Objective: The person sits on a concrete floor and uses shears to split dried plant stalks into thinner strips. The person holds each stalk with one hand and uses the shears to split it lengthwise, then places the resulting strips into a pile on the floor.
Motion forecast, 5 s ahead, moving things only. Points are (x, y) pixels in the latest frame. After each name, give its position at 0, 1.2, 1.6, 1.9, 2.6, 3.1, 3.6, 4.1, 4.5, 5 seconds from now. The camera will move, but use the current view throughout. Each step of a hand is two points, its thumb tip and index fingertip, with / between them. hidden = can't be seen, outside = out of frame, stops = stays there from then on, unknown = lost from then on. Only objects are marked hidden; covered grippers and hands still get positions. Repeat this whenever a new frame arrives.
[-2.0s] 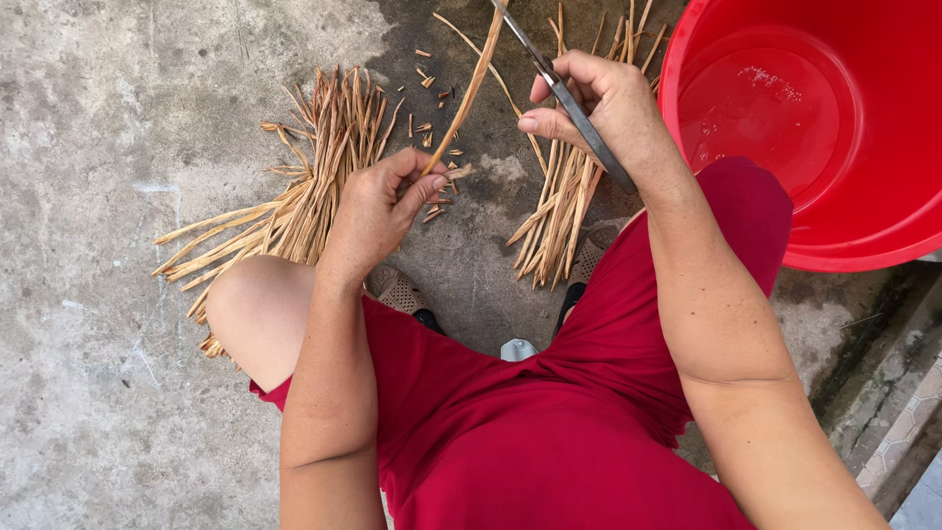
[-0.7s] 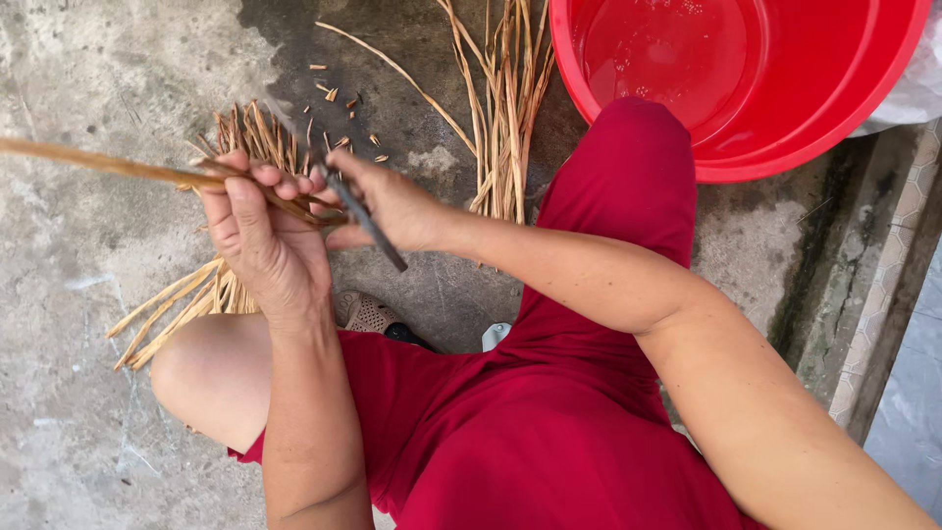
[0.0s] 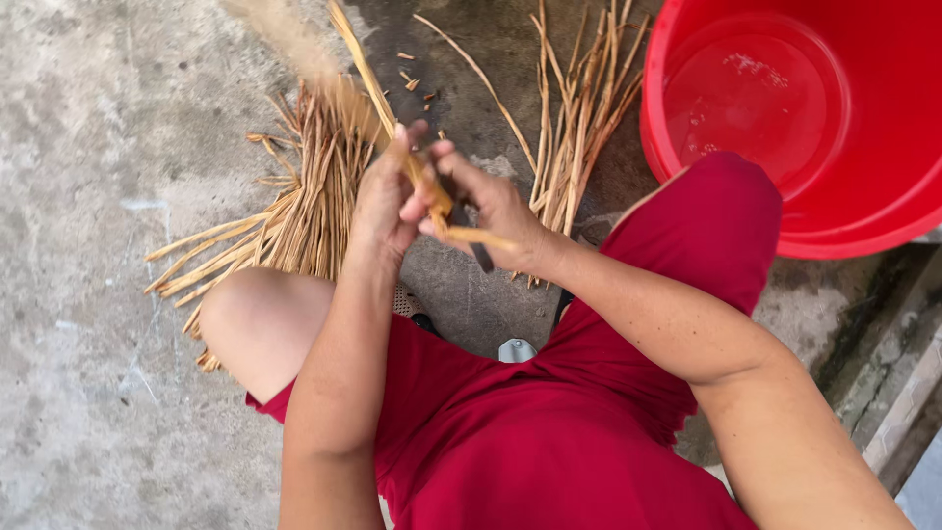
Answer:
black metal shears: (462, 218) (538, 100) (529, 109) (517, 112) (466, 156) (464, 161) (462, 160) (469, 129) (491, 109) (528, 100)
dried plant stalk: (400, 140) (476, 192) (467, 208) (468, 212) (455, 189) (458, 197) (460, 222) (456, 212) (454, 189) (455, 252)
dried plant stalk: (383, 110) (454, 200) (429, 240) (426, 247) (425, 226) (424, 226) (421, 231) (423, 230) (432, 233) (449, 231)
left hand: (385, 129)/(422, 134) (467, 170)/(476, 153) (447, 155)/(451, 130) (460, 164)/(463, 145) (409, 141)/(408, 135) (406, 137)/(409, 132) (412, 145)/(411, 145) (413, 143)/(413, 141) (443, 146)/(451, 132) (485, 168)/(480, 161)
right hand: (421, 232)/(428, 204) (487, 140)/(511, 96) (481, 159)/(490, 114) (474, 167)/(481, 122) (439, 217)/(455, 140) (434, 216)/(453, 155) (430, 214)/(451, 156) (441, 183)/(454, 149) (459, 145)/(471, 110) (474, 135)/(499, 95)

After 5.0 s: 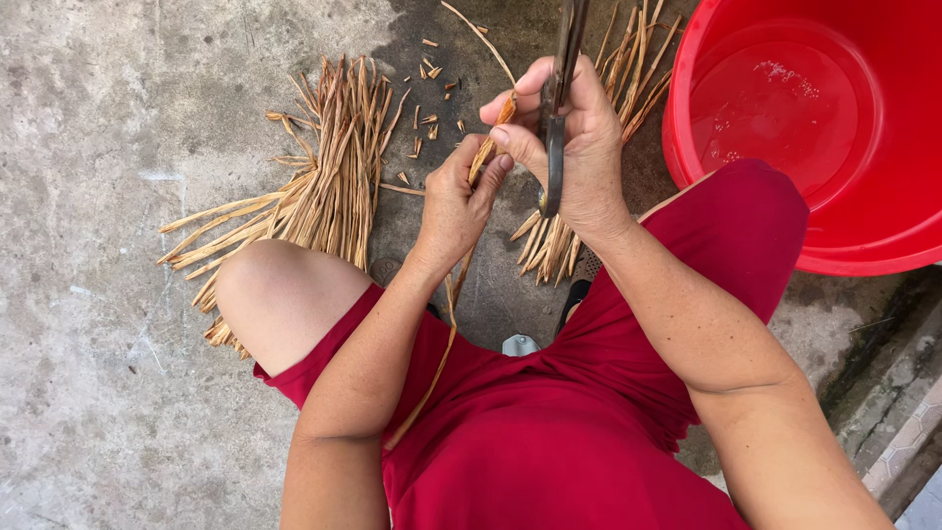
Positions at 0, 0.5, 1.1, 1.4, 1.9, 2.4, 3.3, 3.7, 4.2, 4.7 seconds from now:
black metal shears: (556, 91) (855, 74) outside (834, 62) (568, 96) (493, 133) (482, 142) (508, 103) (730, 107) (847, 121)
dried plant stalk: (469, 243) (406, 224) (249, 175) (363, 224) (453, 224) (432, 213) (432, 218) (418, 208) (444, 76) hidden
dried plant stalk: (465, 221) (591, 83) (645, 80) (687, 63) (497, 180) (462, 164) (462, 166) (437, 176) (450, 84) hidden
left hand: (506, 160)/(501, 153) (390, 154)/(386, 162) (119, 151)/(104, 141) (297, 119)/(291, 105) (493, 152)/(486, 133) (442, 130)/(436, 111) (443, 135)/(443, 122) (423, 130)/(435, 120) (492, 58)/(488, 61) (655, 111)/(696, 103)
right hand: (498, 125)/(527, 85) (831, 25)/(830, 31) outside (786, 32)/(804, 31) (503, 132)/(528, 88) (456, 194)/(479, 122) (449, 189)/(472, 149) (470, 147)/(491, 99) (707, 44)/(705, 52) (902, 60)/(856, 73)

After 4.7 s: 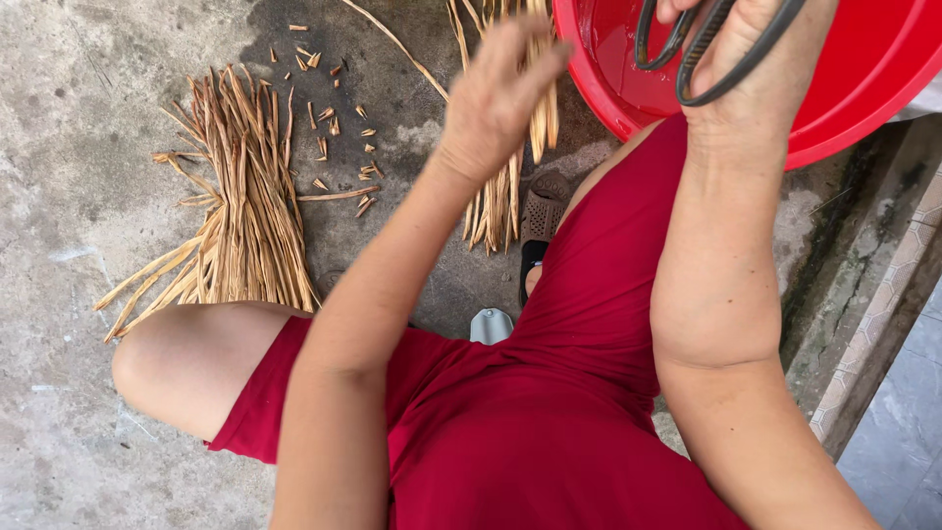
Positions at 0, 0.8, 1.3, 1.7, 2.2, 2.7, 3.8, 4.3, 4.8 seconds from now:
black metal shears: (714, 32) (609, 14) outside outside outside outside (380, 81) (371, 104) (396, 89)
wide dried plant stalk: hidden hidden hidden hidden hidden (136, 46) (174, 89) (207, 108) (202, 123)
wide dried plant stalk: hidden hidden hidden hidden hidden (148, 35) (209, 106) (227, 122) (223, 121)
left hand: (522, 62)/(558, 44) (390, 166)/(401, 148) (269, 182)/(242, 181) (255, 176)/(246, 176) (237, 160)/(226, 158) (140, 76)/(170, 75) (168, 167)/(191, 165) (199, 170)/(198, 158) (199, 166)/(199, 150)
right hand: outside outside outside (423, 11)/outside (467, 23)/outside (442, 51)/(439, 1) (374, 150)/(365, 92) (371, 180)/(356, 107) (374, 149)/(374, 96)

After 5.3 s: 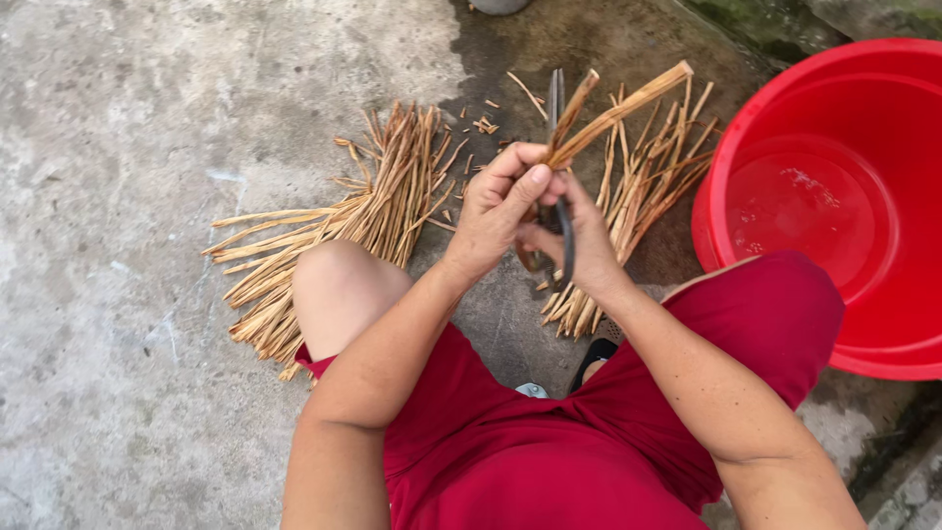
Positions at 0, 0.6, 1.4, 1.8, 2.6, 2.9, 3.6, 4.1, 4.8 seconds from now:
black metal shears: (558, 199) (580, 221) (541, 243) (651, 153) (593, 180) (590, 177) (603, 170) (634, 164) (614, 172)
wide dried plant stalk: (556, 140) (522, 192) (448, 199) (569, 202) (565, 207) (559, 217) (563, 219) (554, 218) (552, 205)
wide dried plant stalk: (581, 138) (508, 198) (444, 177) (538, 248) (512, 213) (509, 224) (508, 175) (505, 184) (499, 178)
left hand: (540, 167)/(556, 154) (504, 148)/(536, 165) (439, 122)/(460, 117) (556, 211)/(574, 213) (556, 179)/(555, 163) (543, 174)/(540, 163) (551, 173)/(546, 154) (557, 182)/(554, 164) (548, 172)/(545, 159)
right hand: (516, 228)/(533, 181) (536, 250)/(544, 220) (527, 261)/(524, 230) (594, 178)/(622, 146) (551, 206)/(580, 163) (550, 203)/(576, 167) (555, 200)/(583, 165) (574, 184)/(615, 150) (557, 203)/(601, 152)

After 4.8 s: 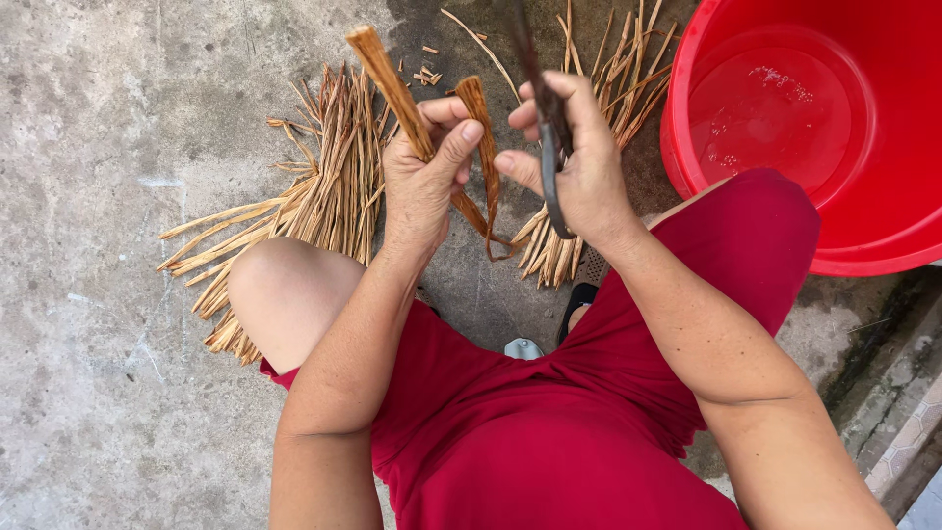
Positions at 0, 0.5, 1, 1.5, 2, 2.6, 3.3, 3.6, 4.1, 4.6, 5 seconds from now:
black metal shears: (548, 115) (499, 137) (494, 138) (491, 145) (516, 128) (550, 93) (571, 95) (559, 96) (549, 105) (558, 101) (550, 108)
wide dried plant stalk: (487, 165) (467, 157) (468, 162) (462, 176) (469, 185) (481, 231) (455, 179) (449, 176) (446, 183) stops
wide dried plant stalk: (422, 144) (400, 140) (401, 141) (397, 145) (415, 155) (481, 160) (505, 171) (496, 172) (499, 184) (499, 182) (491, 181)
left hand: (474, 127)/(470, 113) (446, 119)/(443, 114) (448, 119)/(446, 116) (439, 119)/(439, 120) (461, 133)/(461, 129) (512, 157)/(509, 155) (474, 149)/(478, 142) (499, 155)/(488, 141) (495, 156)/(487, 138) (502, 164)/(490, 142) (492, 158)/(486, 136)
right hand: (492, 161)/(530, 93) (462, 196)/(496, 119) (460, 195)/(495, 126) (461, 198)/(486, 152) (480, 161)/(492, 127) (502, 129)/(529, 85) (513, 139)/(544, 86) (508, 141)/(534, 89) (498, 146)/(528, 95) stops

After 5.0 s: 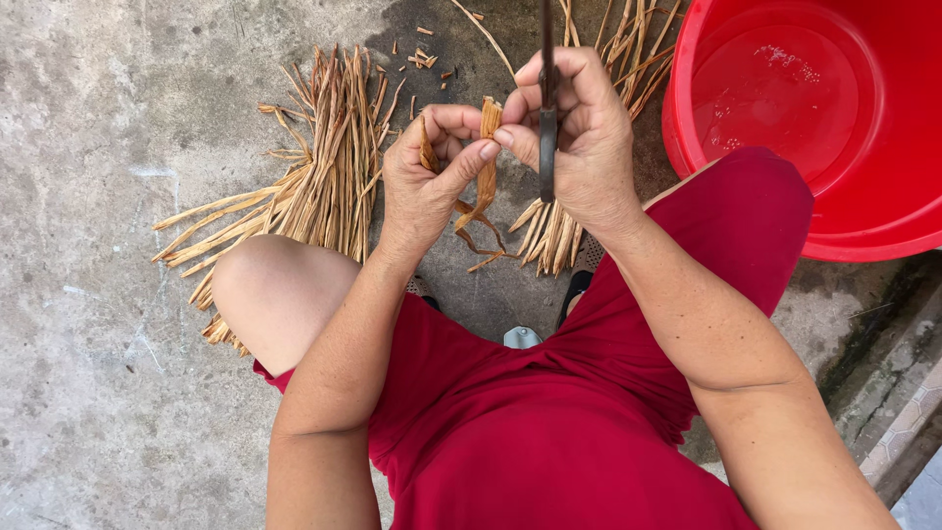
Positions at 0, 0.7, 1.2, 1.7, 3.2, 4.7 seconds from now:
black metal shears: (548, 91) (480, 129) (479, 133) (479, 135) (866, 150) (703, 78)
wide dried plant stalk: (437, 174) (410, 166) (414, 178) (406, 182) hidden hidden
wide dried plant stalk: (487, 169) (455, 144) (460, 171) (449, 198) hidden hidden
left hand: (488, 145)/(482, 122) (431, 115)/(425, 114) (425, 113)/(424, 110) (426, 121)/(421, 118) unknown
right hand: (494, 132)/(528, 78) (448, 195)/(475, 109) (448, 194)/(477, 129) (443, 197)/(475, 132) (928, 76)/(858, 112) (697, 63)/(679, 80)

